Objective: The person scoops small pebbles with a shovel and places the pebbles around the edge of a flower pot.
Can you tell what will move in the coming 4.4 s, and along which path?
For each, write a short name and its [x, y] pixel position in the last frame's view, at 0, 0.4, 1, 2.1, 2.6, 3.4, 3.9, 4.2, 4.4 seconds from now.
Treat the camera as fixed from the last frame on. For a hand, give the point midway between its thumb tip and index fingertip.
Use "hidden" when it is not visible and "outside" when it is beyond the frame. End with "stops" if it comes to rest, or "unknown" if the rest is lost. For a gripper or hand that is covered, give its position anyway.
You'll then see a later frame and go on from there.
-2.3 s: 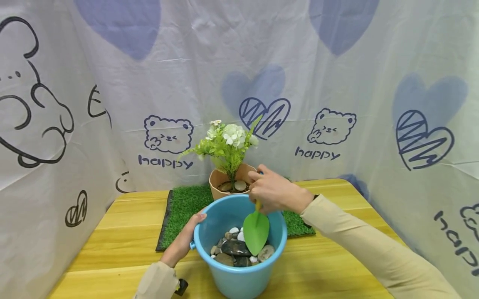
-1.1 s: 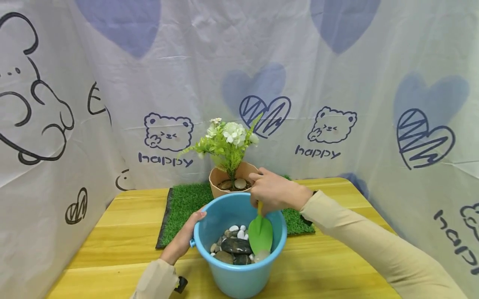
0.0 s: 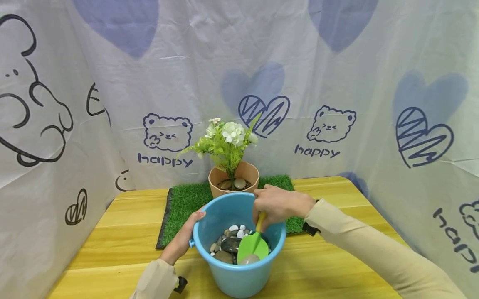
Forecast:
green toy shovel with yellow handle: [257, 237] [254, 237] [251, 234] [250, 220] [258, 213] [259, 210] stops
smooth beige oval pebble: [251, 260] [241, 260] [233, 255] [230, 236] [235, 223] [235, 215] [235, 213] stops
right hand: [256, 227] [255, 227] [253, 223] [257, 210] [262, 205] [265, 203] stops

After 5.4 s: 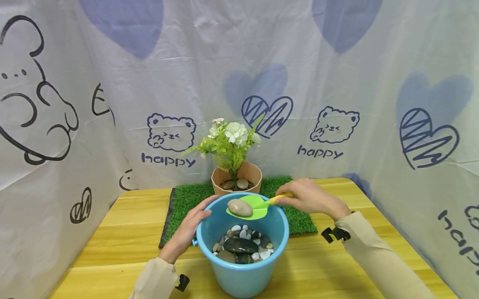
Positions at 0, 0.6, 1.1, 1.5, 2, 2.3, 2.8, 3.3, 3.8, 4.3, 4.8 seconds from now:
green toy shovel with yellow handle: [262, 205] [267, 194] [266, 183] [263, 179] [258, 177] [254, 180] [252, 178] [253, 177] stops
smooth beige oval pebble: [240, 208] [244, 192] [246, 180] [242, 175] [237, 175] [233, 179] [232, 187] hidden hidden hidden hidden
right hand: [270, 200] [275, 190] [276, 182] [271, 179] [266, 178] [261, 178] [255, 175] [256, 173] stops

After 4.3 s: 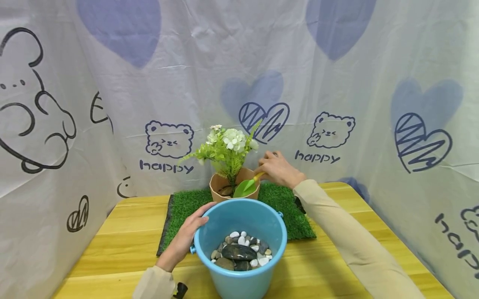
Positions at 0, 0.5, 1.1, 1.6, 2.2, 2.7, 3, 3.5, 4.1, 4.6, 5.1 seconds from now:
green toy shovel with yellow handle: [252, 182] [253, 181] [253, 178] [251, 177] [247, 185] [247, 202] [244, 207] [245, 210] [244, 208] [245, 215] [250, 222]
right hand: [254, 177] [255, 175] [259, 170] [261, 173] [257, 183] [253, 197] [252, 200] [251, 203] [251, 202] [254, 206] [259, 214]

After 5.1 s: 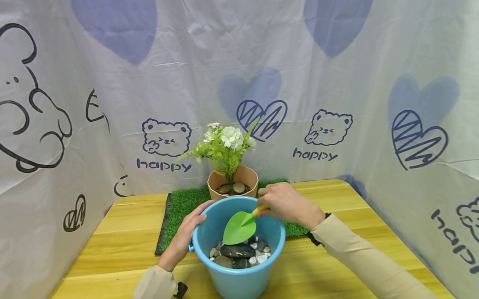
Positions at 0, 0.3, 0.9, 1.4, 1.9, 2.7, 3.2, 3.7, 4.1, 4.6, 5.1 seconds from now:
green toy shovel with yellow handle: [248, 219] [252, 219] [252, 221] [252, 225] [248, 229] [247, 228] [247, 228] [243, 231] [239, 236] stops
large black stone: [237, 251] [237, 251] [237, 251] [236, 253] [230, 248] [231, 246] [230, 246] [223, 250] [216, 251] stops
right hand: [257, 211] [258, 212] [259, 213] [257, 216] [253, 220] [252, 217] [253, 217] [250, 220] [245, 225] stops

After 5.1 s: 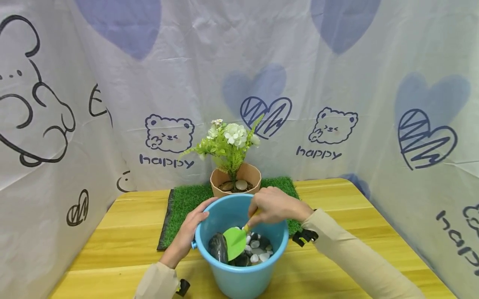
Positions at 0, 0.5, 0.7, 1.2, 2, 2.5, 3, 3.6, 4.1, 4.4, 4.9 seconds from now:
green toy shovel with yellow handle: [242, 234] [242, 228] [241, 229] [243, 238] [243, 228] [241, 225] [248, 221] [251, 218] [252, 221] [251, 220] [254, 216]
large black stone: [218, 248] [216, 240] [216, 242] [219, 251] [215, 241] [215, 237] [222, 234] [226, 229] [225, 230] [224, 229] [228, 222]
right hand: [246, 221] [250, 215] [250, 216] [251, 223] [251, 216] [250, 213] [255, 210] [259, 208] [260, 209] [260, 210] [263, 206]

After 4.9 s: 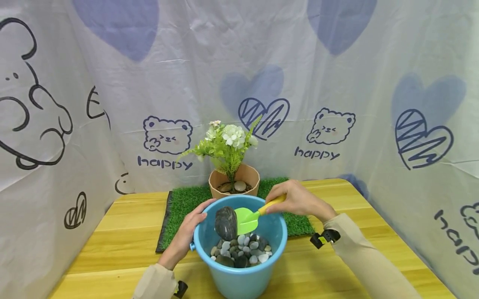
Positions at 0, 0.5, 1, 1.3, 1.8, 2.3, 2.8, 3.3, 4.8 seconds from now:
green toy shovel with yellow handle: [253, 217] [257, 207] [260, 195] [263, 188] [267, 181] [260, 180] [253, 182] [251, 182] [251, 178]
large black stone: [226, 223] [230, 210] [234, 192] [238, 184] [244, 176] [238, 177] [232, 181] [229, 184] [221, 189]
right hand: [261, 207] [266, 200] [269, 189] [271, 185] [273, 179] [267, 177] [259, 178] stops

